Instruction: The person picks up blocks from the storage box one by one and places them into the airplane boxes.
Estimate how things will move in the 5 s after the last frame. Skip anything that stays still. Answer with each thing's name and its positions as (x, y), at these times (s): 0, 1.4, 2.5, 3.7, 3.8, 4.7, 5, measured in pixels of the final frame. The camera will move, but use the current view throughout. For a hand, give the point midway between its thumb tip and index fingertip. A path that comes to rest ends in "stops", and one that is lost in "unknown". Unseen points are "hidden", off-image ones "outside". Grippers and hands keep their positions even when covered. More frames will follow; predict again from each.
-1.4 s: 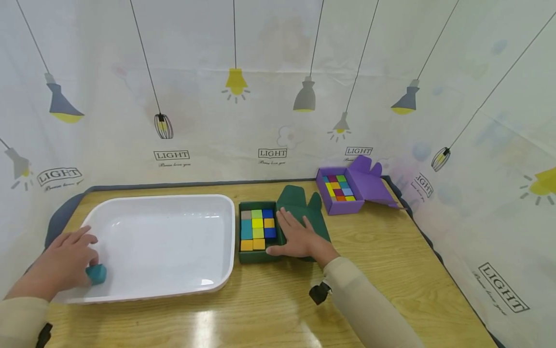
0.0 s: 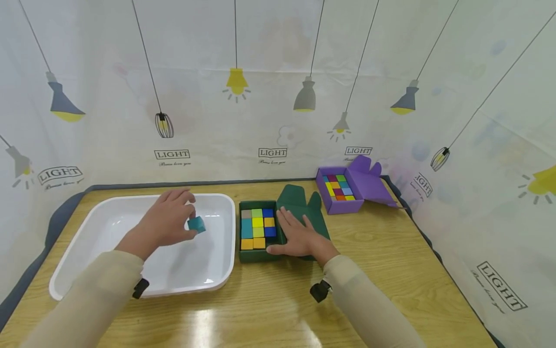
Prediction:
teal block: (196, 224) (271, 238) (272, 237) (271, 241) (271, 241) (271, 241) hidden
left hand: (199, 225) (271, 237) (270, 236) (266, 227) (260, 225) (240, 246) (237, 239)

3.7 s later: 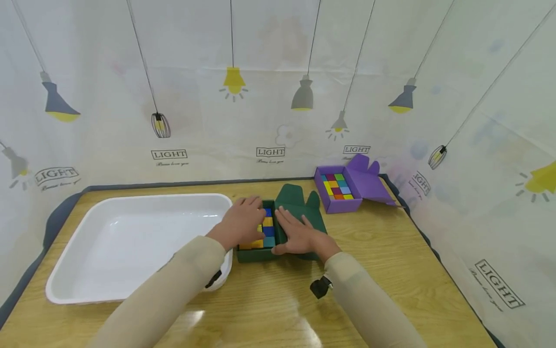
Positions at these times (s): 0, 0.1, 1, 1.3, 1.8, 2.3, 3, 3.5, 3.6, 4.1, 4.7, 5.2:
green cardboard airplane box: (278, 228) (278, 228) hidden hidden (286, 241) (286, 242) (290, 246) (300, 245) (303, 245) (338, 243) (365, 235) (377, 229)
left hand: (265, 226) (258, 225) (238, 246) (235, 240) (233, 235) stops

